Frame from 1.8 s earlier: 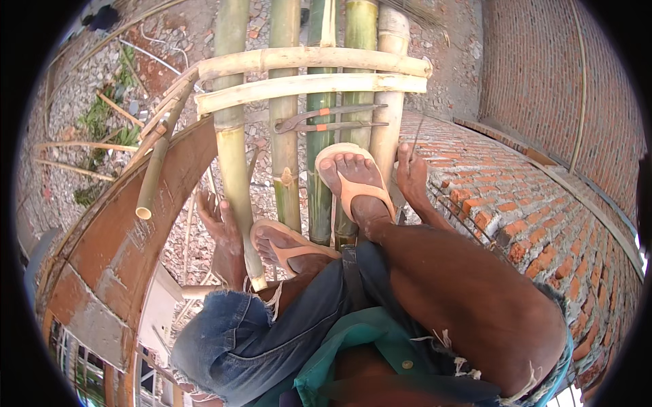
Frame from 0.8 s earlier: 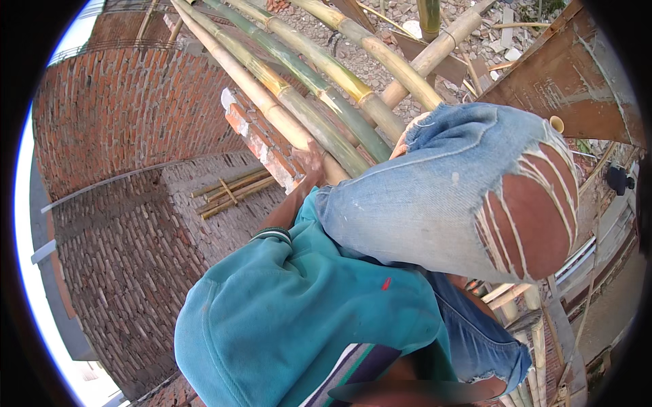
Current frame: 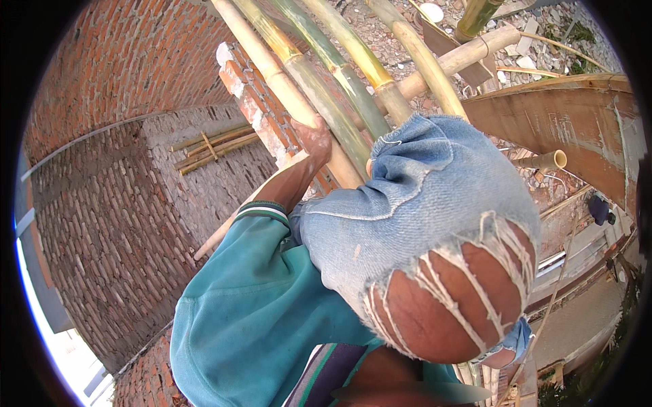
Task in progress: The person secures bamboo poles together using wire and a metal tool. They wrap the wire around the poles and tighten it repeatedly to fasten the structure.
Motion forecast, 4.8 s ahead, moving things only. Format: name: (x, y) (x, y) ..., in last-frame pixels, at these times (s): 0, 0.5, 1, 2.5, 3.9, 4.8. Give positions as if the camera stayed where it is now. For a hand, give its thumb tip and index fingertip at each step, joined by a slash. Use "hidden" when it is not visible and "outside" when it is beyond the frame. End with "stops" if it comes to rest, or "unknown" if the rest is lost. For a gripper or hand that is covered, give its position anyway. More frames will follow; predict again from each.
single strand of tie wire: hidden hidden hidden (310, 97) (358, 68) (355, 63)
left hand: (319, 117)/(292, 119) (314, 116)/(289, 119) (321, 119)/(297, 120) (302, 90)/(287, 99) (306, 92)/(285, 98) (303, 92)/(279, 99)

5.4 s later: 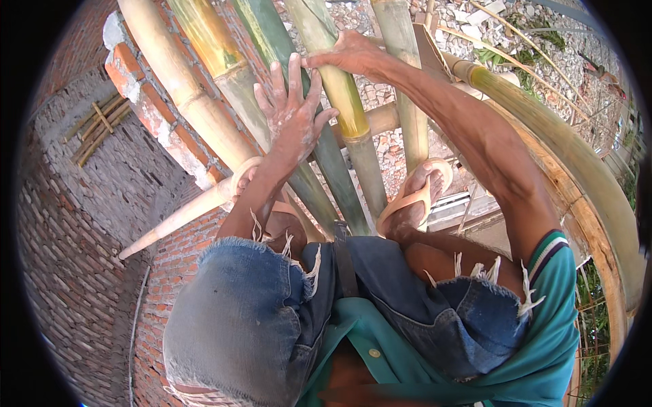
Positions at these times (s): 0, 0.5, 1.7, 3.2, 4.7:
single strand of tie wire: (351, 46) (356, 45) (556, 198) (322, 281) (385, 334)
left hand: (333, 111)/(321, 72) (340, 112)/(327, 78) (317, 85)/(298, 46) (333, 197)/(329, 165) (431, 329)/(426, 326)
right hand: (307, 66)/(328, 67) (312, 69)/(341, 64) (527, 229)/(519, 226) (336, 280)/(328, 273) (377, 339)/(378, 337)

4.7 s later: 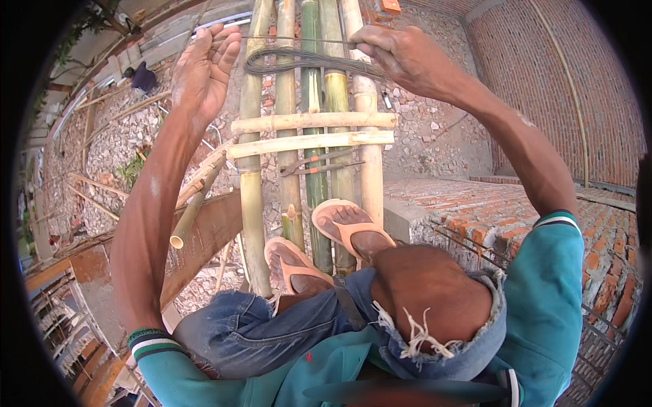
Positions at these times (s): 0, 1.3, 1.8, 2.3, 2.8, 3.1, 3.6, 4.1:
single strand of tie wire: (336, 42) (306, 120) (320, 122) (365, 97) (398, 98) (405, 97) (403, 100) (403, 105)
left hand: (200, 31)/(216, 28) (211, 49)/(240, 45) (256, 94)/(268, 112) (261, 101)/(266, 95) (261, 160)/(269, 138) (270, 140)/(279, 117) (269, 136)/(277, 112) (263, 163)/(272, 141)
right hand: (364, 50)/(357, 41) (311, 122)/(315, 126) (323, 125)/(327, 127) (372, 98)/(371, 95) (406, 98)/(410, 98) (412, 97)/(419, 97) (415, 102)/(416, 98) (411, 107)/(415, 104)

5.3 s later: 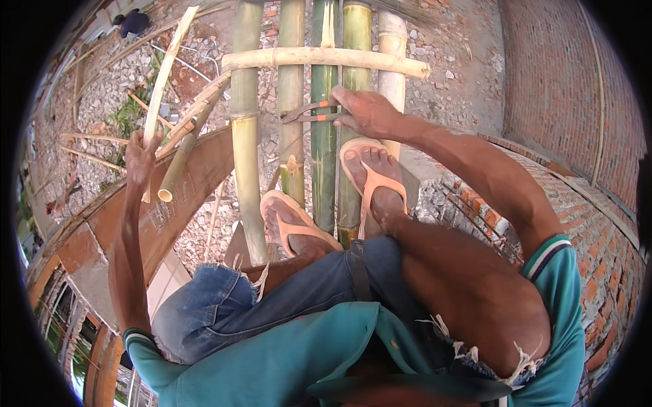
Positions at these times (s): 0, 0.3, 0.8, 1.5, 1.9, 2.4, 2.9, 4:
flat split bamboo slat: (161, 83) (162, 87) (161, 103) (174, 105) (175, 99) (188, 95) (182, 68) (291, 22)
metal pincers with orange bands: (322, 111) (333, 149) stops
single strand of tie wire: (351, 107) (349, 128) (406, 120) (369, 123) (342, 105) (341, 87) (353, 88) (363, 81)
left hand: (161, 131)/(152, 139) (162, 135)/(151, 139) (160, 144)/(151, 150) (167, 141)/(156, 141) (166, 136)/(155, 136) (181, 119)/(171, 117) (181, 97)/(171, 103) (307, 25)/(307, 18)
right hand: (342, 116)/(338, 98) (346, 144)/(340, 134) (417, 120)/(415, 121) (387, 127)/(387, 124) (349, 114)/(353, 111) (352, 94)/(351, 84) (352, 93)/(358, 95) (358, 87)/(365, 82)

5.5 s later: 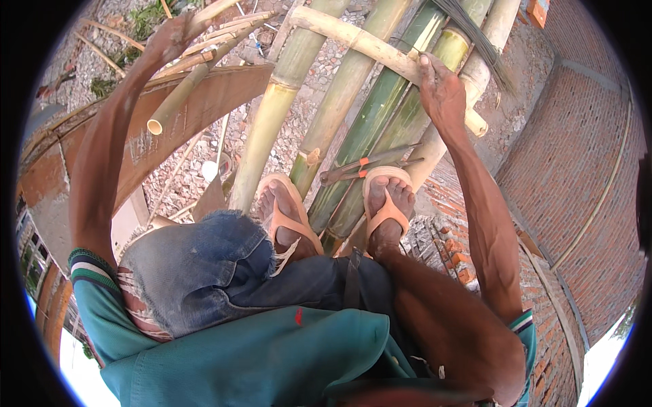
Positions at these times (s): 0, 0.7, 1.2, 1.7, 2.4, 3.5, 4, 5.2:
flat split bamboo slat: (209, 12) (329, 59) (327, 63) (317, 71) (314, 64) (376, 60) stops
single strand of tie wire: (418, 61) (417, 60) (420, 59) (417, 57) (420, 59) (415, 67) (408, 62) (402, 67)
left hand: (210, 25)/(193, 27) (268, 73)/(280, 63) (269, 70)/(278, 58) (270, 76)/(277, 71) (254, 78)/(261, 78) (296, 58)/(298, 61) (270, 37)/(274, 37) (288, 19)/(296, 21)
right hand: (421, 57)/(427, 56) (420, 58)/(423, 58) (420, 59)/(421, 63) (420, 60)/(420, 62) (421, 62)/(421, 63) (419, 73)/(417, 70) (412, 69)/(409, 71) (404, 86)/(407, 84)

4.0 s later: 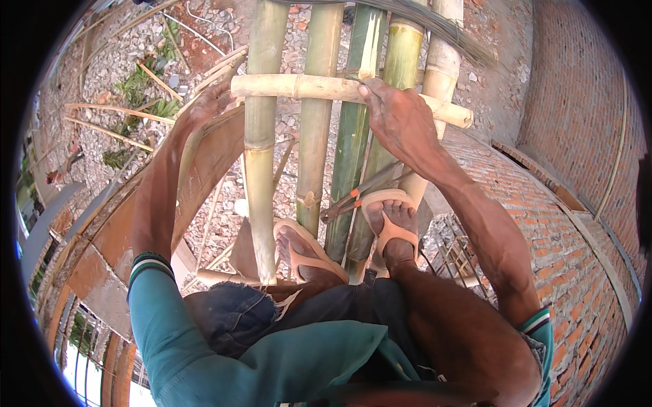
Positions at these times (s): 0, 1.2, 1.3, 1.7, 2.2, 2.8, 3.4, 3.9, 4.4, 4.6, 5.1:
flat split bamboo slat: (341, 81) (341, 78) (336, 76) (320, 77) (338, 84) (376, 83) hidden hidden hidden hidden hidden
single strand of tie wire: (360, 82) (357, 89) (356, 86) (358, 83) (361, 85) (355, 85) (354, 83) (359, 86) (375, 85) (381, 81) (383, 93)
left hand: (236, 95)/(241, 91) (246, 72)/(255, 68) (238, 64)/(252, 62) (238, 62)/(253, 64) (225, 58)/(254, 65) (312, 99)/(331, 69) (320, 102)/(342, 69) (342, 88)/(357, 76) (361, 76)/(363, 70) (364, 71)/(364, 66) (367, 83)/(369, 76)
right hand: (364, 91)/(366, 89) (366, 109)/(370, 103) (367, 115)/(370, 106) (367, 106)/(369, 107) (369, 104)/(369, 104) (364, 116)/(368, 109) (364, 116)/(369, 109) (371, 112)/(379, 109) (391, 108)/(398, 111) (399, 106)/(404, 106) (398, 112)/(412, 112)

